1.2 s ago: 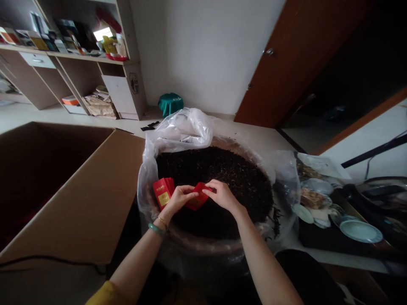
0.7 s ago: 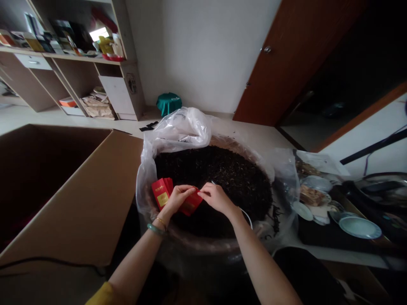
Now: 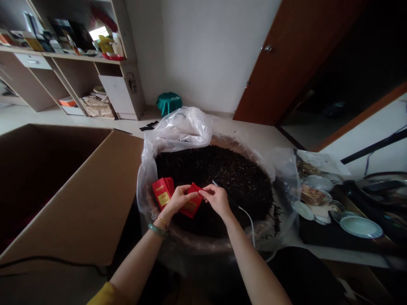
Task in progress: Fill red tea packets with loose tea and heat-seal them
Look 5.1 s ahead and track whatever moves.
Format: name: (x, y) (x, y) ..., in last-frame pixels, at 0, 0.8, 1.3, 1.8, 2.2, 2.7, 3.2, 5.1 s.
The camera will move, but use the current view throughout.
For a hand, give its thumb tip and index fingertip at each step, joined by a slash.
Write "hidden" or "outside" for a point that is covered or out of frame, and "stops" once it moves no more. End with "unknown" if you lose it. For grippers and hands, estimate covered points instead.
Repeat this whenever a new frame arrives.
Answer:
red tea packet: (192, 201) (192, 199) (192, 203) (193, 202) (191, 205) (191, 207) (190, 207) (26, 174)
black handheld heat sealer: (220, 189) (219, 190) (205, 191) (207, 192) (206, 191) (203, 192) (203, 191) (221, 194)
left hand: (200, 192)/(198, 192) (201, 196)/(198, 192) (202, 199)/(200, 198) (202, 200)/(200, 196) (202, 197)/(200, 195) (199, 191)/(198, 189) (200, 194)/(198, 186) (172, 180)/(175, 177)
right hand: (198, 190)/(201, 193) (218, 194)/(219, 186) (204, 195)/(200, 188) (206, 197)/(203, 188) (206, 196)/(202, 188) (204, 197)/(200, 191) (202, 196)/(199, 189) (130, 170)/(130, 159)

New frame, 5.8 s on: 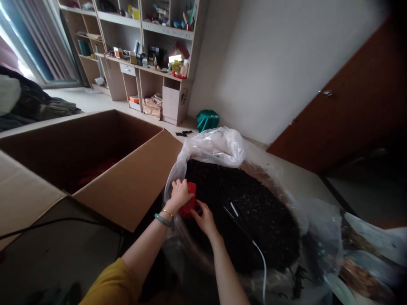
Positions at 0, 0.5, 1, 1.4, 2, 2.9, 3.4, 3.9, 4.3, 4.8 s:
red tea packet: hidden hidden hidden hidden hidden (198, 220) (197, 220) (208, 205) (214, 212) (218, 221)
stack of empty red packets: (189, 199) (188, 201) (194, 210) (197, 212) (193, 210) (195, 196) stops
left hand: (192, 194)/(186, 183) (189, 193)/(191, 183) (196, 199)/(200, 194) (203, 208)/(208, 205) (198, 208)/(206, 205) (199, 205)/(205, 204) (198, 204)/(203, 202) (206, 208)/(209, 200) (209, 211)/(212, 208) (213, 202)/(212, 195)
right hand: (192, 209)/(193, 200) (193, 213)/(193, 201) (201, 216)/(202, 206) (203, 220)/(211, 205) (204, 213)/(204, 203) (210, 213)/(207, 201) (208, 214)/(203, 202) (218, 205)/(217, 208) (219, 212)/(217, 210) (225, 221)/(223, 217)

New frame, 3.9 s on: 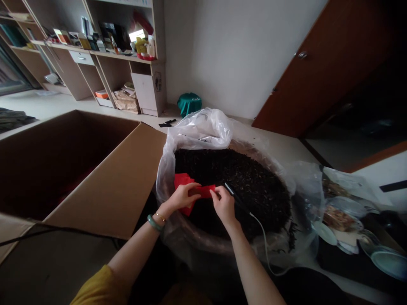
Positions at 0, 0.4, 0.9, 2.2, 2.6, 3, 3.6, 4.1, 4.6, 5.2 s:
red tea packet: (202, 192) (209, 198) (214, 205) (211, 201) (213, 199) (211, 199) (199, 183) (188, 178) (194, 178) (194, 178)
left hand: (200, 195)/(202, 187) (204, 198)/(206, 194) (206, 187)/(204, 181) (208, 209)/(217, 193) (208, 201)/(216, 189) (207, 204)/(214, 190) (201, 191)/(201, 179) (194, 180)/(189, 171) (197, 182)/(192, 171) (198, 184)/(194, 172)
right hand: (211, 190)/(211, 193) (213, 196)/(211, 195) (221, 203)/(218, 200) (220, 196)/(211, 195) (223, 191)/(206, 194) (221, 189)/(205, 194) (239, 176)/(224, 176) (190, 182)/(190, 168) (202, 209)/(195, 189) (208, 194)/(204, 187)

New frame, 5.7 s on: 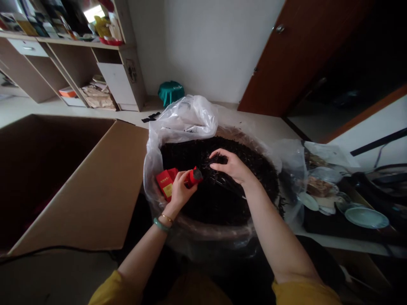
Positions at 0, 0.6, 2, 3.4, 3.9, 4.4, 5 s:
red tea packet: (193, 178) (193, 179) (192, 182) (201, 181) (201, 185) (202, 184) (199, 188)
handful of loose tea leaves: (217, 160) (202, 170) hidden hidden hidden hidden hidden
left hand: (195, 183)/(193, 172) (197, 185)/(193, 173) (197, 186)/(193, 171) (202, 193)/(198, 180) (207, 198)/(202, 185) stops
right hand: (210, 166)/(210, 159) (200, 177)/(196, 168) (199, 179)/(194, 183) (203, 172)/(205, 183) (202, 178)/(206, 184) (203, 180)/(205, 182) (211, 183)/(206, 179)

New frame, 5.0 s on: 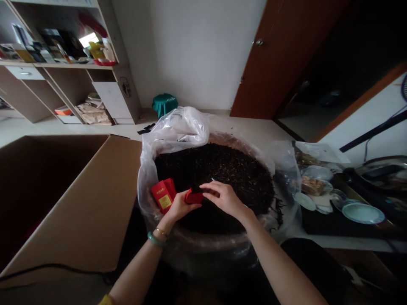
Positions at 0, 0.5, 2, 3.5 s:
black handheld heat sealer: (216, 183) (216, 183) (219, 189) (205, 188)
left hand: (203, 205)/(199, 195) (203, 207)/(198, 199) (204, 195)/(203, 190) (205, 197)/(203, 196)
right hand: (204, 192)/(200, 188) (211, 192)/(210, 194) (220, 194)/(220, 185) (208, 193)/(205, 186)

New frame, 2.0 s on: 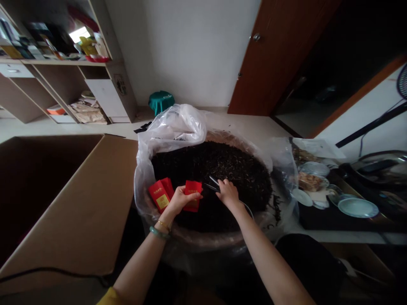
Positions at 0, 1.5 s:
black handheld heat sealer: (217, 187) (203, 187)
right hand: (217, 193)/(217, 183) (205, 193)/(202, 186)

